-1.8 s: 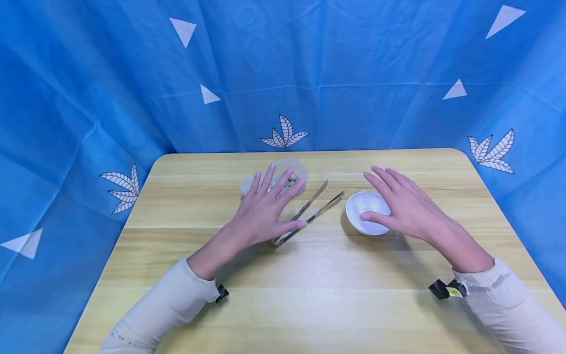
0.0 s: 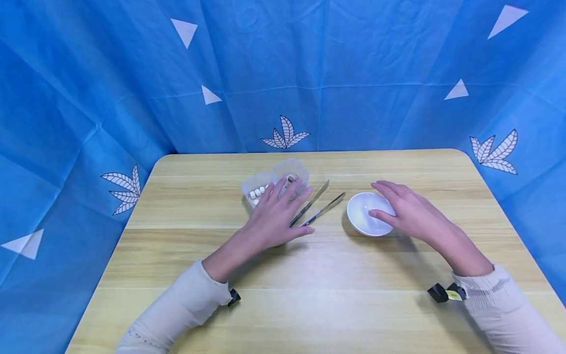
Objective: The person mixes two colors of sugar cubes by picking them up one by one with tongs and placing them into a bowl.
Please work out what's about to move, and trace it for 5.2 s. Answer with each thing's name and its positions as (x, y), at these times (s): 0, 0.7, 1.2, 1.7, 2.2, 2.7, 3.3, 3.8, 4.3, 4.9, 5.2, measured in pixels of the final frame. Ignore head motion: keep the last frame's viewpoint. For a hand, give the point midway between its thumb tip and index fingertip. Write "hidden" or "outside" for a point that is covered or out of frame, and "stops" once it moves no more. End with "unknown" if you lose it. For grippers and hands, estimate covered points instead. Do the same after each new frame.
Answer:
right hand: (370, 200) (371, 201) (372, 203) (374, 202) (376, 202) (378, 202) (380, 202) (382, 204) stops

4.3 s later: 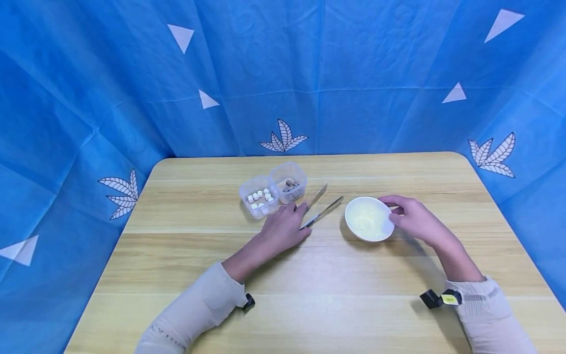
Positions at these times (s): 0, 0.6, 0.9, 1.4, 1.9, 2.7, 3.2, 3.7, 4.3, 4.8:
metal tongs: (306, 218) (305, 218) (305, 218) (303, 215) (301, 215) (291, 213) (276, 211) (263, 209) (246, 203) (231, 199)
left hand: (305, 218) (305, 218) (303, 218) (302, 214) (302, 214) (294, 213) (282, 209) (268, 207) (250, 200) (235, 197)

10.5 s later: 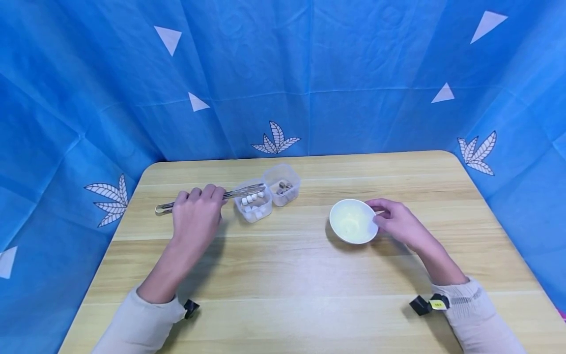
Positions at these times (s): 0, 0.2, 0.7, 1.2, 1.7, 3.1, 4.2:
metal tongs: (211, 199) (214, 197) (227, 198) (244, 199) (260, 199) (288, 210) (262, 199)
white sugar cube: (264, 187) (267, 186) (282, 187) (298, 189) (312, 192) (345, 228) (345, 228)
left hand: (218, 193) (221, 193) (232, 195) (250, 195) (265, 198) (292, 209) (269, 198)

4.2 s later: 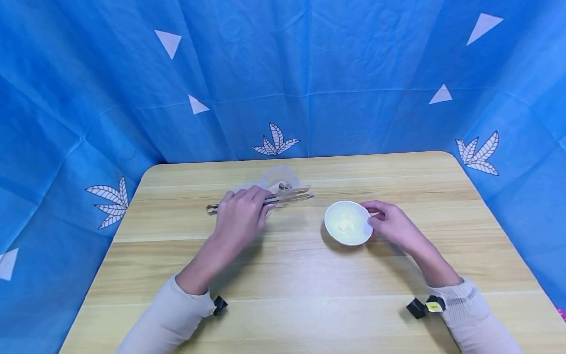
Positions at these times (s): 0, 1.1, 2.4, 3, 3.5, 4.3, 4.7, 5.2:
metal tongs: (262, 201) (223, 194) (216, 193) (218, 193) (218, 194) (218, 196) (216, 195) (211, 194)
left hand: (268, 199) (227, 191) (222, 198) (219, 195) (217, 202) (219, 203) (220, 199) (217, 192)

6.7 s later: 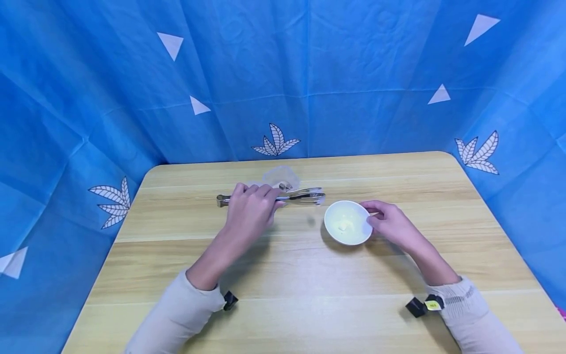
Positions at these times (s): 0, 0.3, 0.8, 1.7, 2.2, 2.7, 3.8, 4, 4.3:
metal tongs: (272, 198) (284, 202) (284, 202) (243, 197) (224, 195) (215, 197) (222, 198) stops
white sugar cube: (320, 200) (330, 204) (348, 232) stops
left hand: (279, 195) (291, 198) (291, 199) (251, 192) (232, 192) (221, 192) (228, 207) stops

